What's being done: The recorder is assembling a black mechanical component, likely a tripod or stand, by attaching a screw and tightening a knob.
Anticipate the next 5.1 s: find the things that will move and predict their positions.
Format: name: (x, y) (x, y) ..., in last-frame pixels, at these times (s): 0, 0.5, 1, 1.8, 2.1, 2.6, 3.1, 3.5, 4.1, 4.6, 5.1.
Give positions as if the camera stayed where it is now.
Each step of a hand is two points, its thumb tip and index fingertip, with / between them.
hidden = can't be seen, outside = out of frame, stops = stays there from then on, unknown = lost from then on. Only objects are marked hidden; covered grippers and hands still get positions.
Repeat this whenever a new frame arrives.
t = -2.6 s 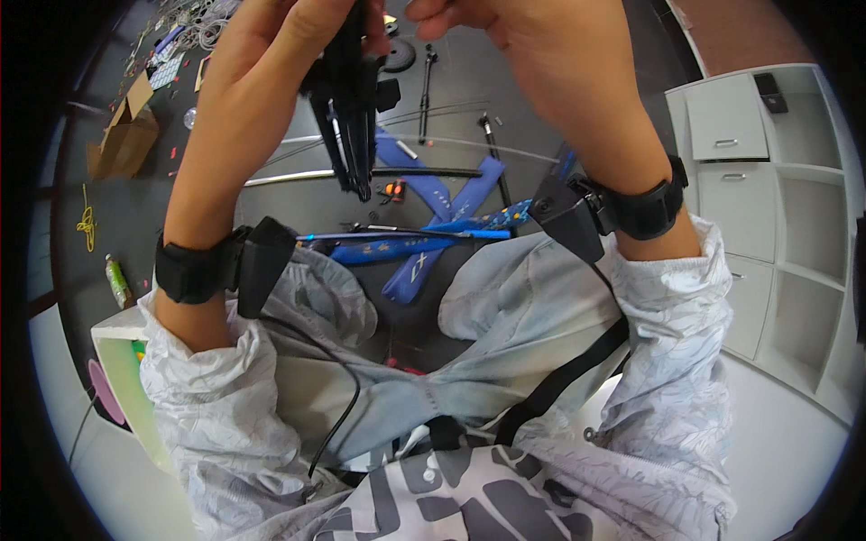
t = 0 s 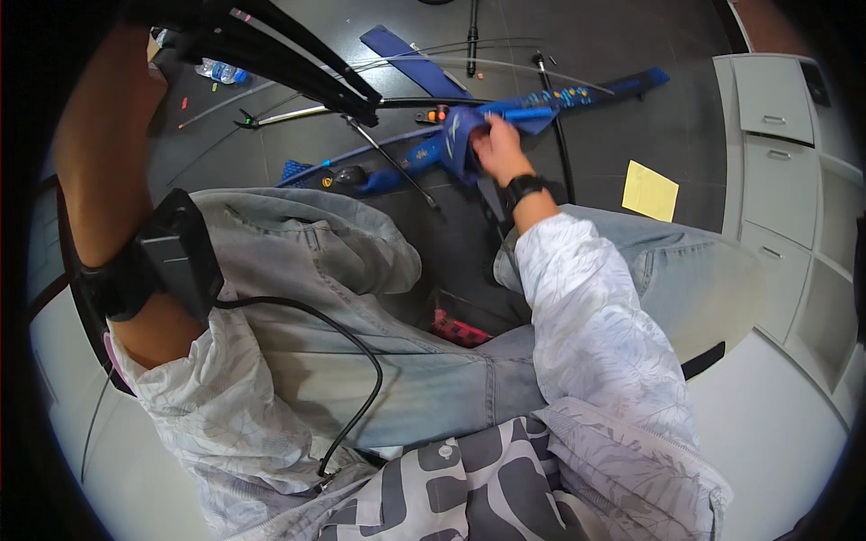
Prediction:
black folding tripod base: hidden (217, 99) (228, 99) outside outside outside outside outside hidden outside hidden
bright blue patterned rod sleeve: (494, 119) (461, 104) (496, 89) stops
purple-blue cloth rod sleeve: (463, 138) (484, 136) (453, 166) stops
right hand: (485, 116)/(481, 115) (506, 120)/(520, 117) (462, 195)/(460, 193) (544, 126)/(546, 127) (569, 68)/(571, 66) unknown

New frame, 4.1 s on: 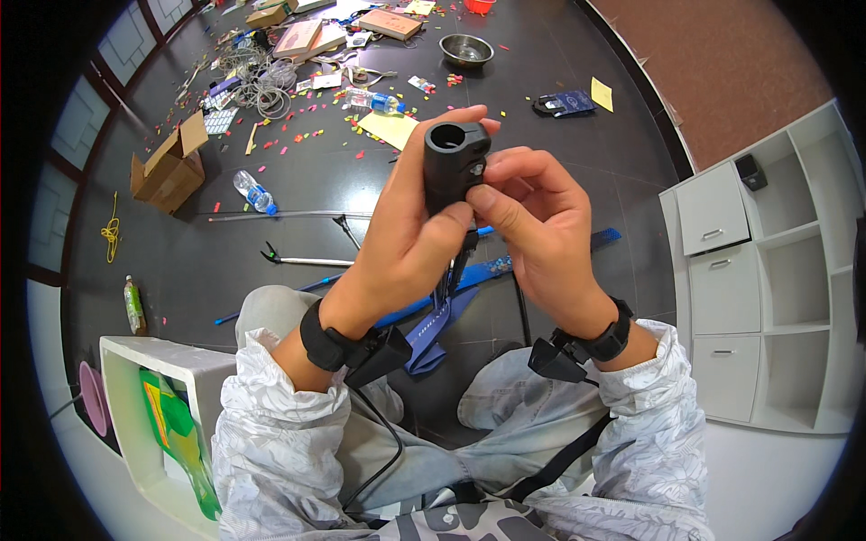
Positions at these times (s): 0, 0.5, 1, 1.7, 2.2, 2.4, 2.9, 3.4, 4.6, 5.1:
black folding tripod base: (453, 203) (440, 230) (470, 237) (464, 251) (468, 263) (464, 262) (449, 262) (445, 257) (448, 265) (460, 272)
small silver screw nut: hidden hidden hidden hidden (476, 234) (474, 230) (462, 227) (448, 223) (461, 227) (469, 244)
black tightening knob: hidden hidden hidden (521, 229) (519, 226) (508, 218) (505, 221) (490, 214) (501, 231) (507, 242)
left hand: (460, 207)/(472, 108) (452, 196)/(463, 123) (489, 233)/(474, 118) (471, 267)/(486, 128) (462, 191)/(504, 127) (460, 182)/(499, 119) (448, 176)/(493, 131) (436, 159)/(486, 118) (443, 167)/(504, 144) (460, 185)/(515, 165)
right hand: (482, 200)/(488, 168) (480, 204)/(493, 142) (521, 179)/(497, 152) (548, 249)/(538, 199) (519, 231)/(520, 209) (514, 225)/(510, 208) (516, 265)/(525, 180) (524, 233)/(502, 191) (496, 243)/(509, 213) (527, 226)/(533, 217)

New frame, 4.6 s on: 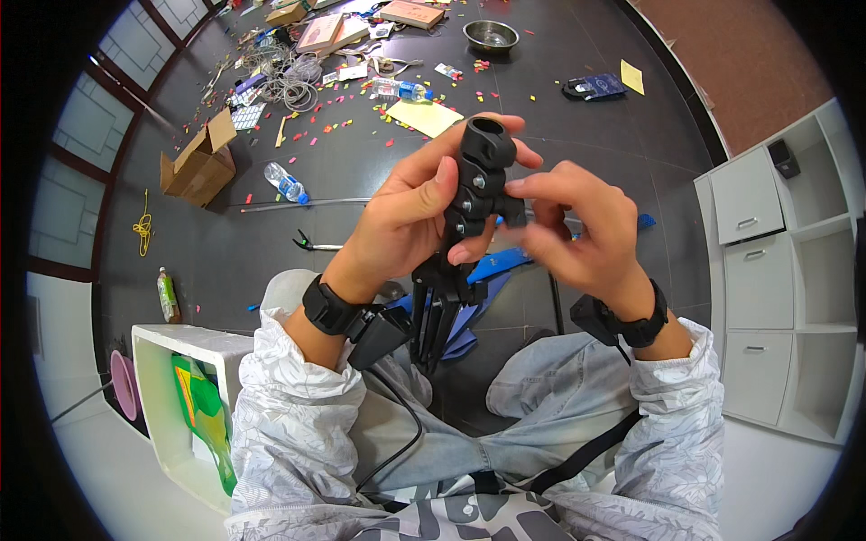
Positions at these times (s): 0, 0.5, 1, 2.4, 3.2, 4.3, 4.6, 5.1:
black folding tripod base: (456, 243) (469, 251) (466, 248) (468, 253) (437, 243) (239, 259) (254, 244) (290, 239)
bright blue patterned rod sleeve: (498, 262) (498, 262) (498, 262) (498, 262) (498, 262) (498, 262) (504, 294) (502, 301)
small silver screw nut: (468, 206) (478, 223) (471, 212) (478, 201) hidden hidden hidden hidden
black tightening knob: (513, 210) (521, 221) (514, 210) (512, 203) (442, 190) hidden hidden hidden
left hand: (442, 145)/(512, 122) (462, 163)/(525, 143) (455, 155)/(512, 133) (463, 150)/(516, 135) (391, 149)/(450, 157) (209, 189)/(241, 206) (215, 180)/(245, 201) (247, 153)/(273, 183)
right hand: (508, 222)/(520, 191) (540, 204)/(547, 196) (539, 164)/(526, 203) (524, 186)/(503, 175) (487, 151)/(468, 186) (455, 284)/(462, 268) (472, 295)/(465, 294) (450, 281)/(447, 276)

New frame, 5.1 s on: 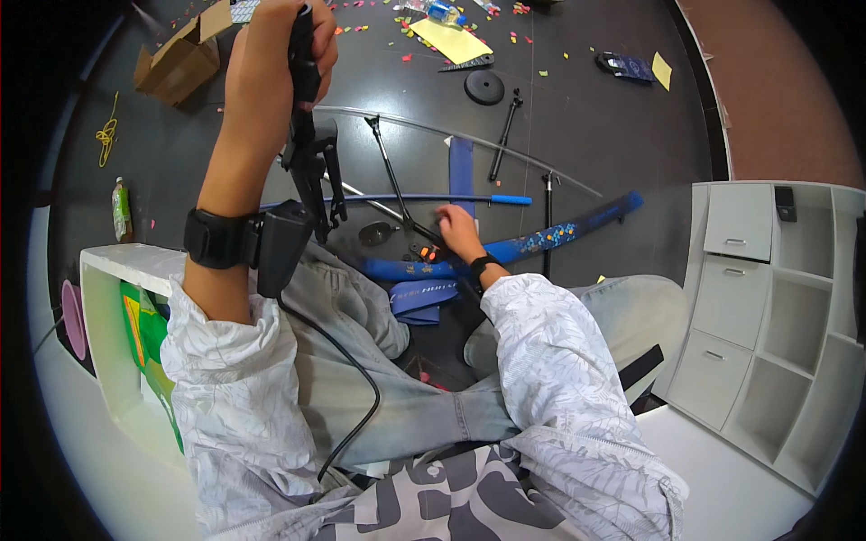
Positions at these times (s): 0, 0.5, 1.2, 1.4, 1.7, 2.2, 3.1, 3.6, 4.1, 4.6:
black folding tripod base: (309, 135) (351, 119) (437, 135) (461, 142) (451, 152) (487, 208) (430, 207) (535, 156) (534, 144) (531, 136)
black pole with silver tip: (548, 227) (548, 227) (536, 239) (600, 259) (694, 247) (743, 133) (712, 78) (737, 121) (728, 117) (744, 135)
left hand: (283, 1)/(303, 52) outside/(356, 34) (465, 0)/(454, 53) (495, 8)/(482, 60) (557, 56)/(514, 80) (595, 167)/(564, 156) (533, 154)/(506, 151) (566, 170)/(546, 165) (565, 147)/(543, 142) (559, 146)/(544, 142)
right hand: (441, 219)/(438, 213) (440, 232)/(434, 222) (532, 282)/(545, 280) (613, 281)/(616, 282) (701, 255)/(704, 257) (836, 148)/(823, 154) unknown

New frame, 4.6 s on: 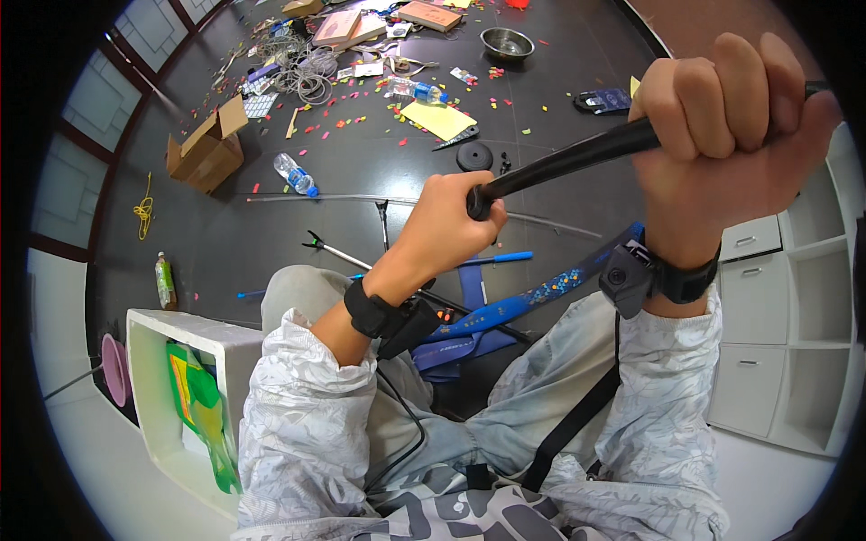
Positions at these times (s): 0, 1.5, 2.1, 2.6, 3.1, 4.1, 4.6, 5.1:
black folding tripod base: (476, 204) (414, 290) (429, 317) (457, 301) (429, 280) (407, 225) (391, 223) (394, 232)
black pole with silver tip: (629, 139) (525, 24) (663, 125) (595, 131) (482, 163) hidden hidden hidden
bright blue patterned rod sleeve: (503, 310) (503, 310) (503, 310) (503, 310) (503, 310) (511, 308) (518, 330) (510, 342)
left hand: (500, 206)/(490, 206) (472, 196)/(465, 198) (505, 253)/(491, 252) (531, 235)/(513, 234) (495, 186)/(492, 176) (348, 108)/(368, 88) (340, 112)/(355, 94) unknown

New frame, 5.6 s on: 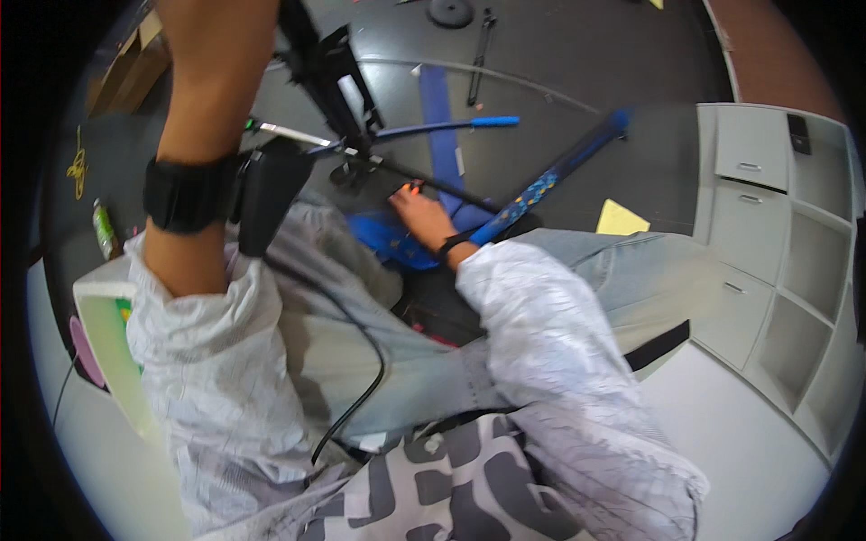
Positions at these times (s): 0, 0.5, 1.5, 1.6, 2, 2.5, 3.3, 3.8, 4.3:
black folding tripod base: (325, 70) (308, 56) (316, 55) (300, 51) (259, 55) (177, 101) (168, 140) hidden hidden
bright blue patterned rod sleeve: (480, 235) (494, 225) (465, 244) (465, 244) (465, 244) (465, 244) (471, 243) (481, 245) (477, 248)
right hand: (402, 210)/(395, 200) (399, 213)/(398, 207) (468, 170)/(471, 165) (463, 172)/(469, 166) (464, 176)/(470, 170) (416, 170)/(410, 160) (521, 193)/(526, 190) (545, 252)/(548, 255) (566, 195)/(573, 197)

